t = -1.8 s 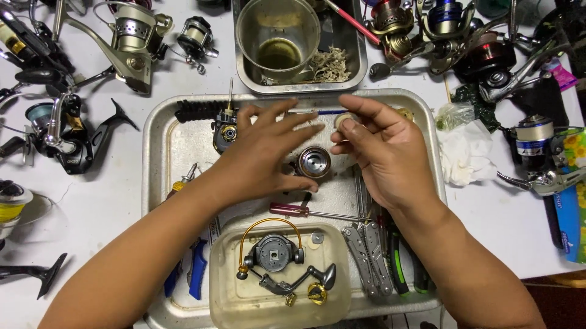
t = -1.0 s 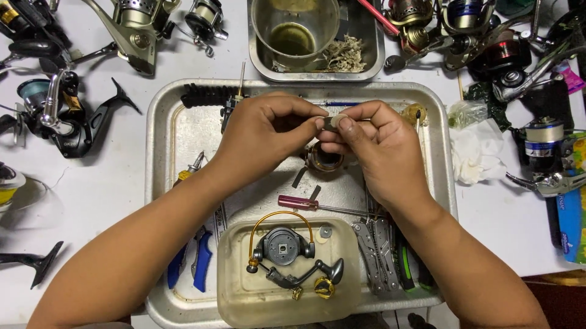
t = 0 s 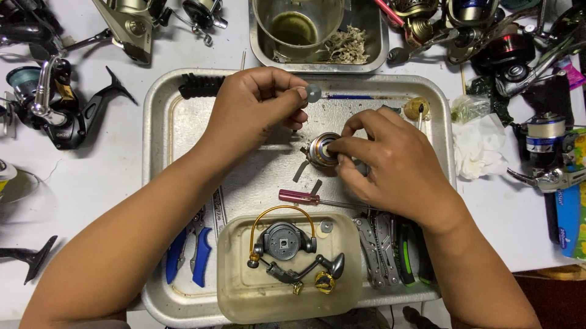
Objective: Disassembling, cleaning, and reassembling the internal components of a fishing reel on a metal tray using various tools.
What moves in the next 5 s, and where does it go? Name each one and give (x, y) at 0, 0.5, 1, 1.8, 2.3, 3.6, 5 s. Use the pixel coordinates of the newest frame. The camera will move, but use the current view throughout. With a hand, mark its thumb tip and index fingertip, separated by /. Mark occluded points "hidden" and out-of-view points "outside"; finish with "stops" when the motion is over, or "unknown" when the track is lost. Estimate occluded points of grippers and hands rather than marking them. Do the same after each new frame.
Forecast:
red-handled small paintbrush: hidden hidden hidden (453, 139) (453, 139) (415, 126) (444, 123)
gray metal drag washer: (312, 93) (327, 117) (344, 117) (337, 126) (327, 117) stops
left hand: (306, 90)/(307, 93) (320, 118)/(322, 115) (305, 104)/(317, 103) (332, 139)/(334, 116) (323, 131)/(325, 106) (328, 132)/(331, 109) (329, 132)/(330, 107)
right hand: (343, 157)/(333, 145) (345, 124)/(349, 97) (353, 117)/(359, 89) (348, 124)/(354, 93) (438, 147)/(436, 138) (383, 130)/(399, 120) (418, 118)/(431, 112)

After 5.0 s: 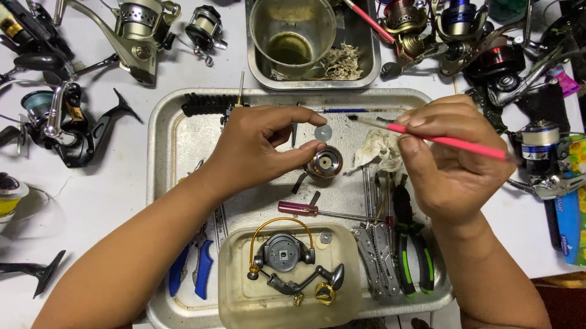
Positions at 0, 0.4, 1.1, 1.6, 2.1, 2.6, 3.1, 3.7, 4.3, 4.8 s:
red-handled small paintbrush: (430, 138) (409, 145) (450, 138) (374, 142) (368, 130) (377, 129) (381, 130) (359, 138) (331, 138) (332, 140)
gray metal drag washer: (323, 133) (322, 132) (323, 132) (323, 128) (336, 133) (344, 134) (348, 135) (340, 151) hidden hidden
left hand: (323, 147)/(323, 124) (323, 146)/(321, 123) (323, 147)/(321, 123) (322, 139)/(323, 126) (330, 143)/(339, 135) (339, 146)/(349, 132) (341, 144)/(356, 131) (289, 91)/(311, 91) (276, 81)/(295, 83) (273, 80)/(294, 83)
right hand: (406, 134)/(417, 128) (386, 142)/(390, 140) (422, 131)/(423, 131) (344, 141)/(350, 129) (338, 140)/(349, 130) (345, 140)/(357, 127) (347, 143)/(363, 129) (337, 154)/(343, 139) (339, 163)/(338, 157) (341, 157)/(345, 160)

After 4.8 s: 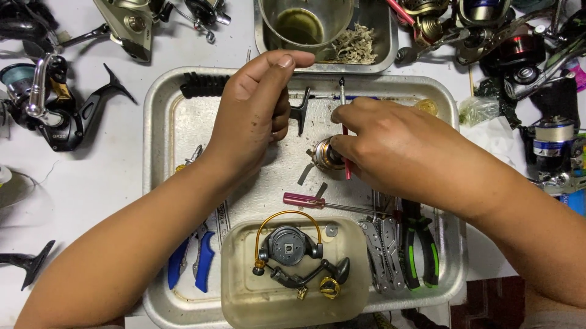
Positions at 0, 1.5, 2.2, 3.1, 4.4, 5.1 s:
red-handled small paintbrush: (345, 130) (410, 136) (380, 148) (427, 131) (351, 101) (363, 135)
off-white felt drag washer: hidden hidden hidden hidden (321, 107) (338, 152)
left hand: (289, 61)/(311, 65) (311, 106)/(313, 59) (313, 94)/(311, 55) (307, 95)/(314, 56) (319, 101)/(322, 51) (311, 89)/(293, 29)
right hand: (355, 149)/(359, 152) (391, 143)/(395, 127) (358, 149)/(360, 144) (403, 130)/(404, 123) (328, 116)/(325, 123) (354, 152)/(355, 150)

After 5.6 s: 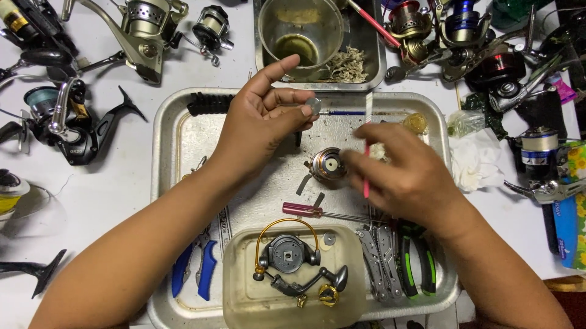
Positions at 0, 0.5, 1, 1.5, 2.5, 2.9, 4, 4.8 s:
red-handled small paintbrush: (368, 142) (497, 127) (497, 112) (456, 112) (461, 112) (514, 115) (399, 125) (405, 131)
gray metal drag washer: (313, 106) (324, 125) (325, 131) (329, 128) (322, 120) (324, 119) (327, 128) (329, 130)
left hand: (311, 113)/(297, 62) (324, 131)/(326, 87) (323, 134)/(326, 116) (323, 133)/(328, 123) (318, 130)/(320, 119) (319, 130)/(322, 110) (321, 128)/(326, 126) (322, 129)/(328, 125)
right hand: (347, 165)/(350, 152) (476, 122)/(489, 107) (481, 106)/(486, 99) (448, 110)/(450, 107) (451, 107)/(455, 101) (499, 105)/(509, 99) (384, 127)/(390, 115) (389, 132)/(396, 119)

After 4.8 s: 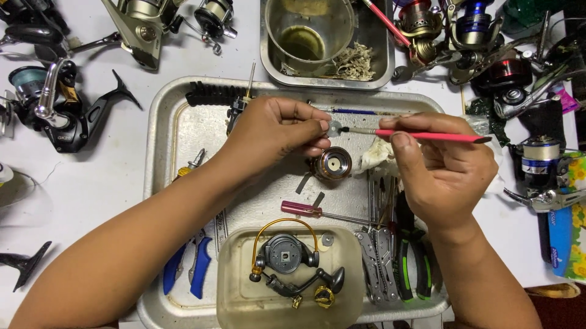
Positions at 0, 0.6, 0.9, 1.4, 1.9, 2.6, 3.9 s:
red-handled small paintbrush: (415, 134) (412, 133) (435, 131) (419, 136) (384, 143) (363, 155) (350, 154)
gray metal drag washer: (333, 129) (332, 129) (340, 131) (343, 155) (350, 148) (338, 161) (331, 162)
left hand: (327, 128)/(332, 123) (326, 127)/(331, 124) (333, 127)/(336, 125) (338, 168)/(343, 157) (335, 143)/(340, 139) (331, 129)/(343, 118) (286, 82)/(294, 78)
right hand: (397, 135)/(405, 121) (396, 131)/(399, 119) (414, 127)/(408, 122) (398, 137)/(395, 128) (363, 155)/(365, 143) (348, 163)/(358, 157) (342, 168)/(346, 166)

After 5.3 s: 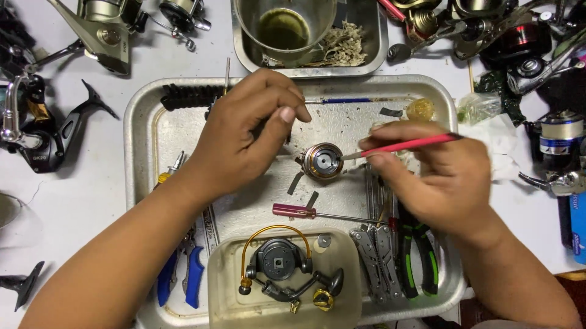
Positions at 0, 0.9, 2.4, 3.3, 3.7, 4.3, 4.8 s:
red-handled small paintbrush: (398, 147) (366, 152) (358, 164) (355, 161) (358, 157) (361, 166) (359, 170)
left hand: (291, 113)/(307, 119) (286, 101)/(303, 105) stops
right hand: (375, 159)/(379, 135) (346, 158)/(350, 141) (336, 166)/(344, 155) (336, 165)/(345, 153) (341, 162)/(345, 144) (338, 166)/(340, 150) (339, 172)/(340, 160)

